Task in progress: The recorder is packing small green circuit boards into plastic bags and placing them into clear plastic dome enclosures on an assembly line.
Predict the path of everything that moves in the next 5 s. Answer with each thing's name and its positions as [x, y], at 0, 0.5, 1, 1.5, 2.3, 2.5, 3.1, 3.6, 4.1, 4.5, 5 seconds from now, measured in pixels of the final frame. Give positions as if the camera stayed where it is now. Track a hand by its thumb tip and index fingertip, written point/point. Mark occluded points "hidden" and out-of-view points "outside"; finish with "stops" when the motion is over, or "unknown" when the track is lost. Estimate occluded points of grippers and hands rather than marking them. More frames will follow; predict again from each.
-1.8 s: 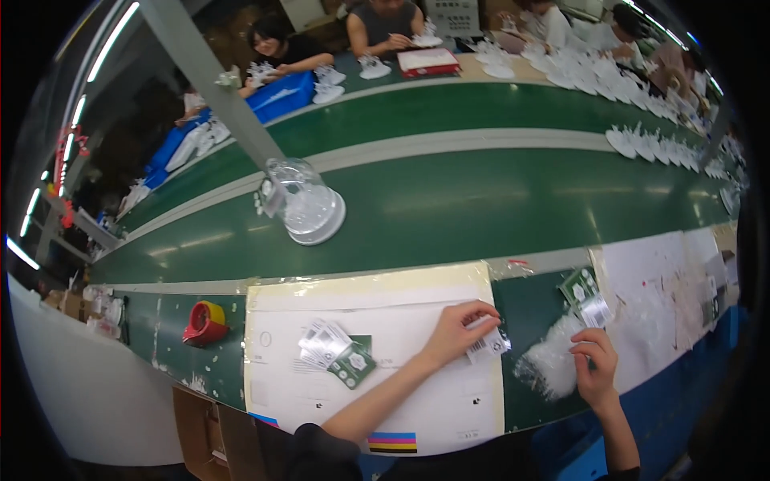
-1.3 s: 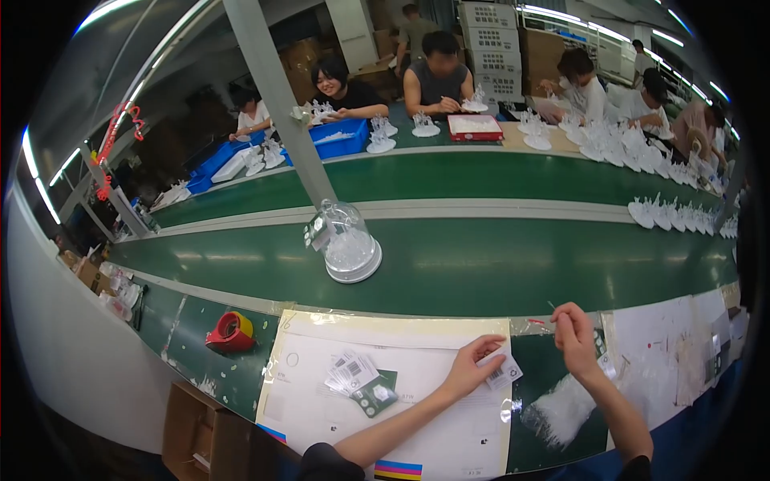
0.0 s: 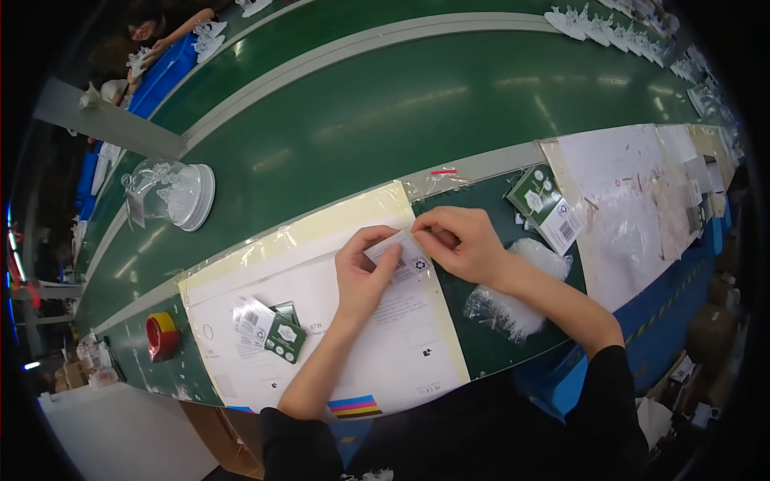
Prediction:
green and white barcode hang tag: [401, 254] [402, 258] [400, 262] [401, 265] [400, 270] [397, 271] [402, 265] [415, 268] [420, 270] [422, 274] [401, 288]
thin clear plastic tag fastener: [411, 232] [407, 242] [406, 249] [408, 254] [408, 246] [407, 247] [408, 245] [416, 237] [410, 246] [405, 253] [410, 262]
left hand: [396, 248]/[393, 234] [392, 253]/[394, 242] [398, 259]/[399, 243] [403, 259]/[400, 239] [406, 258]/[401, 249] [405, 256]/[400, 248] [397, 250]/[396, 250] [396, 237]/[406, 248] [408, 251]/[406, 255] [399, 248]/[395, 257] [385, 242]/[387, 257]
right hand: [422, 237]/[420, 227] [422, 247]/[418, 238] [420, 253]/[415, 246] [421, 257]/[416, 250] [420, 250]/[415, 244] [420, 253]/[414, 245] [422, 254]/[416, 247] [426, 244]/[421, 236] [426, 247]/[421, 241] [429, 246]/[414, 244] [426, 262]/[415, 264]

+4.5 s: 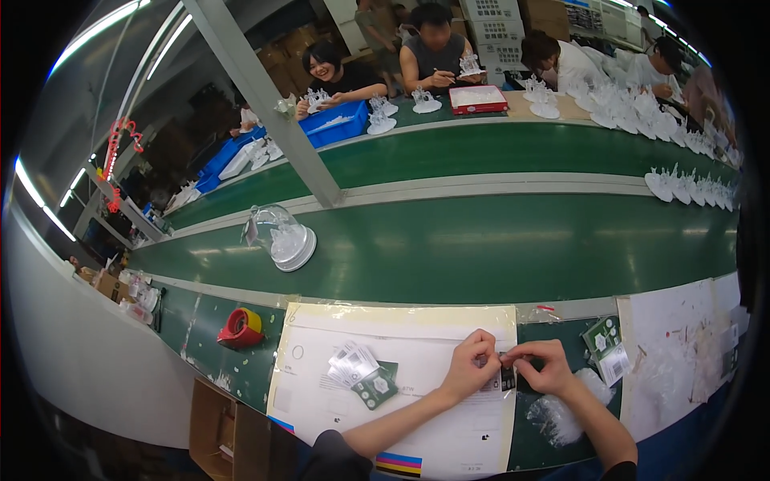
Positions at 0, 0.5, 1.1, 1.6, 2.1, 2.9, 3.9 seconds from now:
green and white barcode hang tag: [505, 378] [486, 383] [523, 384] [513, 387] [503, 383] stops
left hand: [495, 355]/[489, 360] [488, 346]/[484, 358] [502, 358]/[504, 359] [493, 353]/[498, 353] [494, 356]/[494, 353] [503, 360]/[504, 357] [506, 361]/[507, 362]
right hand: [519, 357]/[511, 353] [513, 369]/[504, 368] [522, 347]/[510, 346] [514, 351]/[509, 349] [514, 353]/[510, 350] [513, 356]/[510, 352] [513, 364]/[517, 359]

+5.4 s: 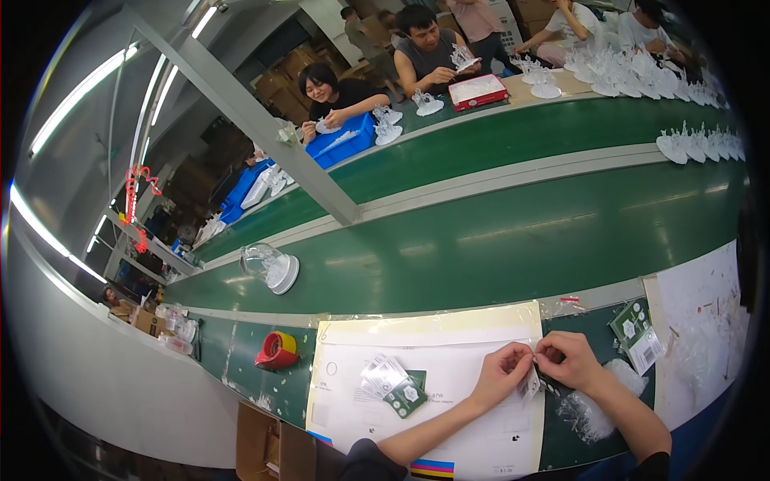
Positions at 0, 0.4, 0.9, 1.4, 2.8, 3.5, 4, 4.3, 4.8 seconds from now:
green and white barcode hang tag: [531, 382] [531, 384] [542, 385] [536, 385] [540, 388] [546, 381] [544, 378] [526, 381] [517, 389]
thin clear plastic tag fastener: [533, 354] [534, 355] [535, 357] [533, 356] [538, 356] [545, 352] [543, 354] [541, 354] [542, 369]
left hand: [529, 358]/[530, 357] [530, 359]/[531, 358] [529, 358]/[531, 355] [529, 358]/[530, 356] [533, 361]/[534, 351] [539, 373]/[541, 356] [537, 367]/[539, 360] [527, 357]/[535, 354] [532, 372]/[537, 371]
right hand: [538, 358]/[541, 352] [538, 360]/[541, 353] [538, 359]/[543, 353] [536, 361]/[540, 354] [544, 360]/[548, 354] [553, 348]/[557, 345] [550, 350]/[552, 349] [545, 351]/[548, 349] [543, 357]/[549, 351]

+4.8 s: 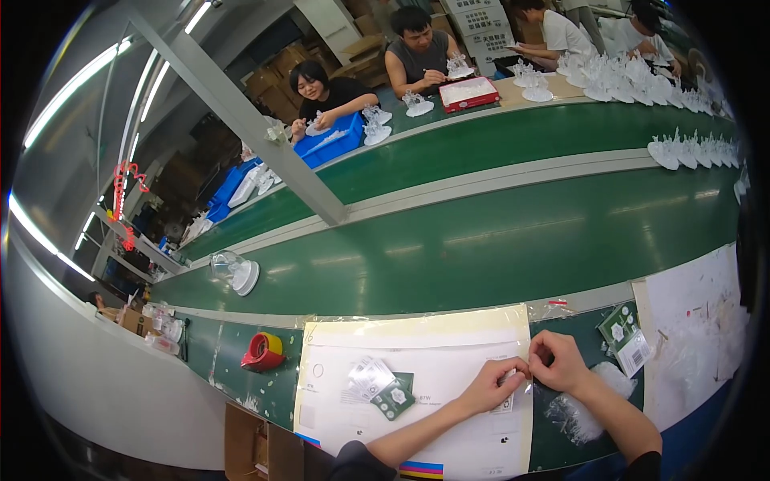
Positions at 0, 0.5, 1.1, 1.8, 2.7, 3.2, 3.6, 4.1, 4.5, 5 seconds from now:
green and white barcode hang tag: [504, 392] [506, 382] [500, 381] [504, 368] [509, 364] [504, 368] [502, 382] [505, 391] [512, 391] [507, 395]
thin clear plastic tag fastener: [529, 372] [526, 367] [528, 355] [532, 350] [535, 340] [532, 348] [523, 344] [526, 350] [528, 354] [531, 360]
left hand: [519, 375]/[524, 374] [517, 374]/[522, 365] [513, 375]/[523, 351] [506, 366]/[522, 340] [507, 358]/[521, 343] [510, 364]/[503, 356] [505, 367]/[499, 334] [500, 375]/[512, 342] [508, 374]/[527, 349] [524, 368]/[530, 359]
right hand: [530, 360]/[536, 354] [531, 360]/[537, 354] [531, 362]/[536, 357] [536, 354]/[541, 350] [542, 342]/[549, 341] [539, 350]/[546, 347] [532, 349]/[537, 344] [522, 365]/[527, 356] [527, 368]/[533, 359] [532, 361]/[538, 355]

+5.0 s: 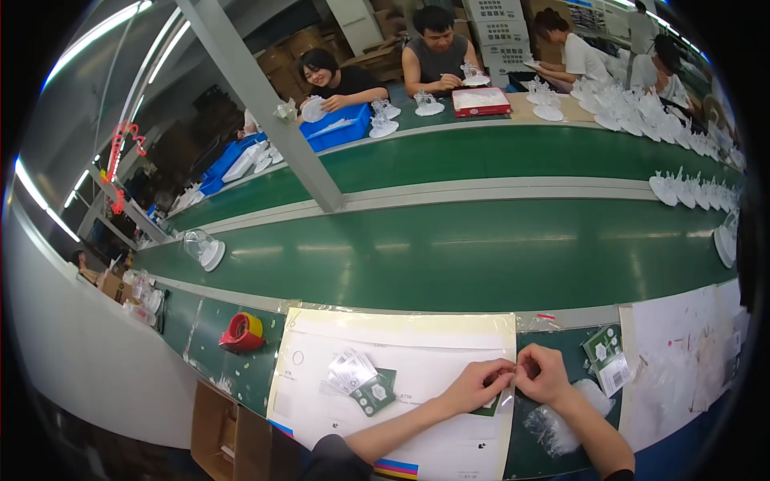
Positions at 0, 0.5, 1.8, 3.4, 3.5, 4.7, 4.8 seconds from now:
left hand: [507, 376]/[513, 367] [505, 373]/[510, 366] [507, 371]/[510, 368] [494, 369]/[498, 373] [487, 369]/[492, 372] [486, 363]/[489, 365] [483, 363]/[487, 364]
right hand: [516, 370]/[522, 365] [515, 366]/[518, 361] [519, 362]/[522, 359] [511, 367]/[516, 360] [503, 368]/[509, 360] [501, 363]/[505, 357] [499, 362]/[504, 357]

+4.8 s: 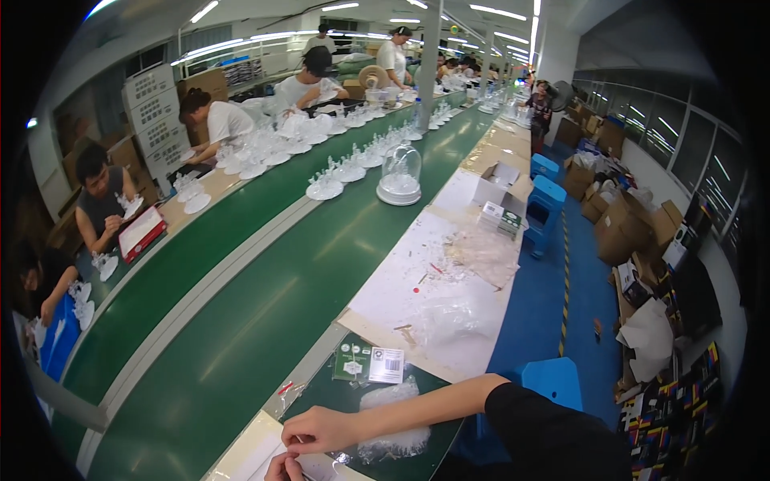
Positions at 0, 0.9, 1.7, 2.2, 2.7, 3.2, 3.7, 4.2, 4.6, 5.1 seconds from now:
left hand: [291, 457]/[297, 454] [279, 456]/[285, 451] [276, 456]/[282, 452] [276, 456]/[282, 452] [280, 455]/[286, 450] [287, 460]/[293, 457] [291, 459]/[298, 457] [288, 458]/[295, 456] [293, 455]/[300, 454] [278, 454]/[272, 442]
right hand: [295, 451]/[294, 443] [289, 452]/[290, 447] [287, 452]/[289, 447] [287, 452]/[289, 448] [288, 452]/[289, 448] [286, 453]/[289, 450] [287, 454]/[290, 448] [297, 451]/[298, 444] [306, 450]/[305, 443] [306, 423]/[306, 420]

